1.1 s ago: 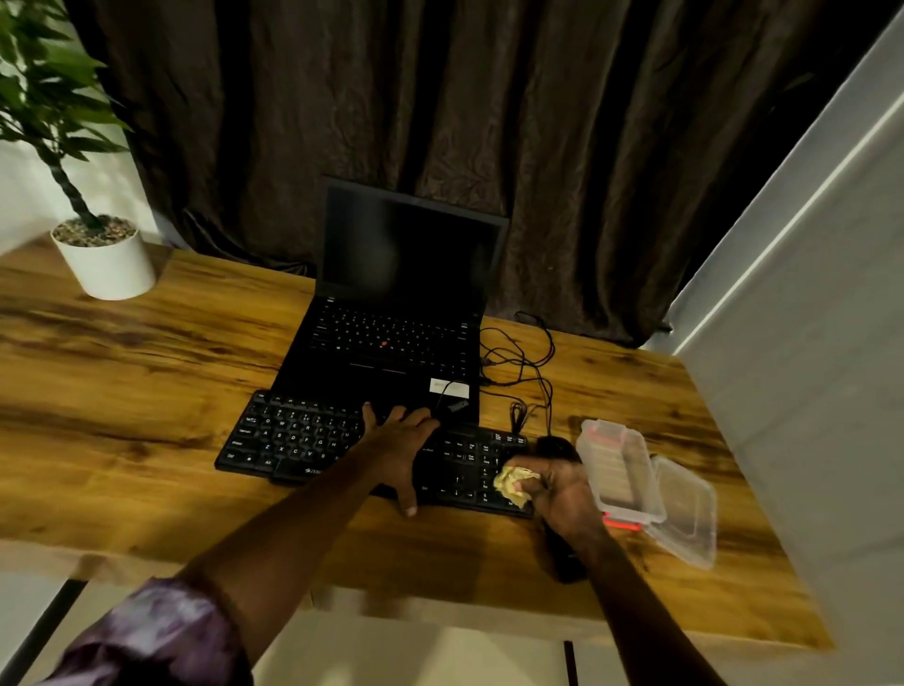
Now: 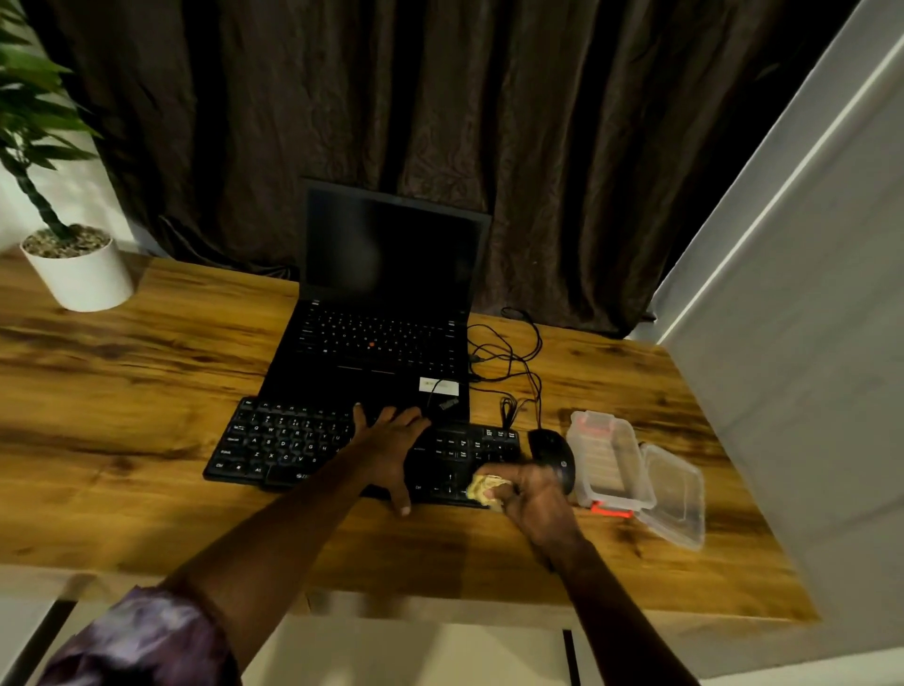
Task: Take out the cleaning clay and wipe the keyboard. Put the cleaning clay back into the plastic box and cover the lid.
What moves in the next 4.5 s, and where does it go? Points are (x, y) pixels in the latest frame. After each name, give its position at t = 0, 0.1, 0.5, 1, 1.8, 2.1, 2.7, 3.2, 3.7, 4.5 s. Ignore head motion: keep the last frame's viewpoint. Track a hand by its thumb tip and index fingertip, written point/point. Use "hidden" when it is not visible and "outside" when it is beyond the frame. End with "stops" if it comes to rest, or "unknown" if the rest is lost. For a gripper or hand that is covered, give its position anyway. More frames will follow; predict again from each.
yellow cleaning clay: (486, 489) (471, 491) (495, 489) (437, 456) (410, 456) (475, 464) (604, 431) (590, 459) (606, 453) (606, 453)
small flat black rectangular case: (563, 533) (563, 533) (563, 533) (563, 533) (563, 533) (563, 533) (563, 533) (563, 533) (563, 533) (604, 498)
left hand: (406, 512)/(426, 415) (406, 513)/(426, 415) (406, 513)/(425, 417) (419, 460)/(428, 420) (411, 475)/(403, 432) (463, 482)/(471, 452) (578, 463)/(595, 437) (576, 450)/(589, 448) (574, 469)/(595, 437) (533, 455)/(589, 437)
right hand: (490, 490)/(474, 472) (476, 488)/(461, 472) (500, 489)/(490, 465) (440, 447)/(439, 436) (399, 443)/(408, 438) (472, 452)/(483, 441) (618, 447)/(607, 433) (589, 492)/(593, 473) (615, 485)/(612, 477) (581, 500)/(619, 481)

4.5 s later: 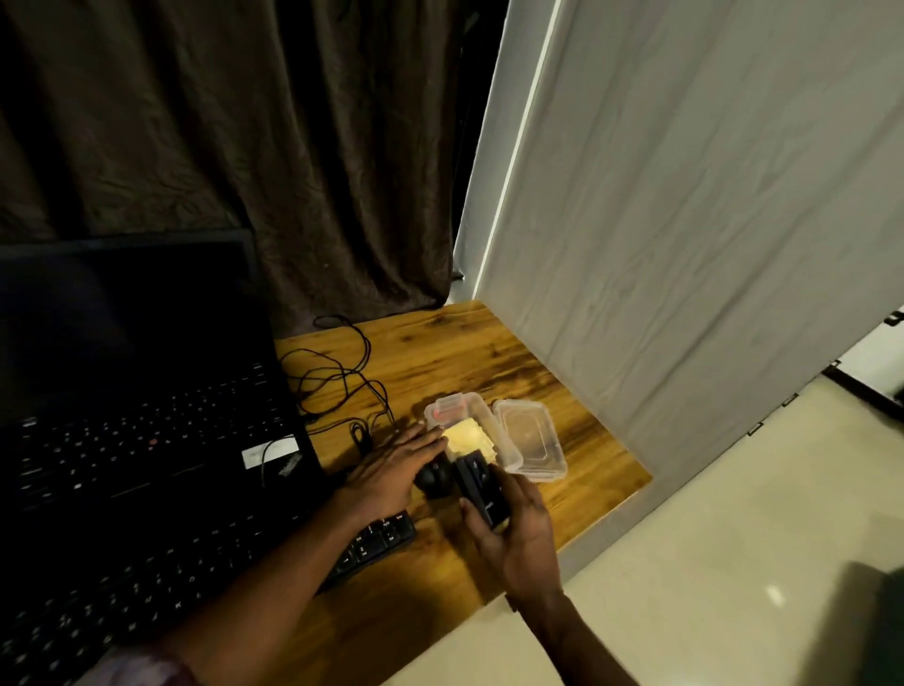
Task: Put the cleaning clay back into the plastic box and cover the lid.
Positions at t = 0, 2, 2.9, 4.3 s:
small flat black rectangular case: (482, 489) (471, 446) stops
clear plastic lid: (530, 440) (496, 412) (467, 444) (467, 445)
left hand: (404, 473)/(448, 430) (428, 452)/(450, 438) (450, 412)/(438, 414) (450, 417)/(432, 407)
right hand: (463, 506)/(488, 465) (486, 434)/(511, 407) (492, 464)/(485, 429) (508, 476)/(508, 433)

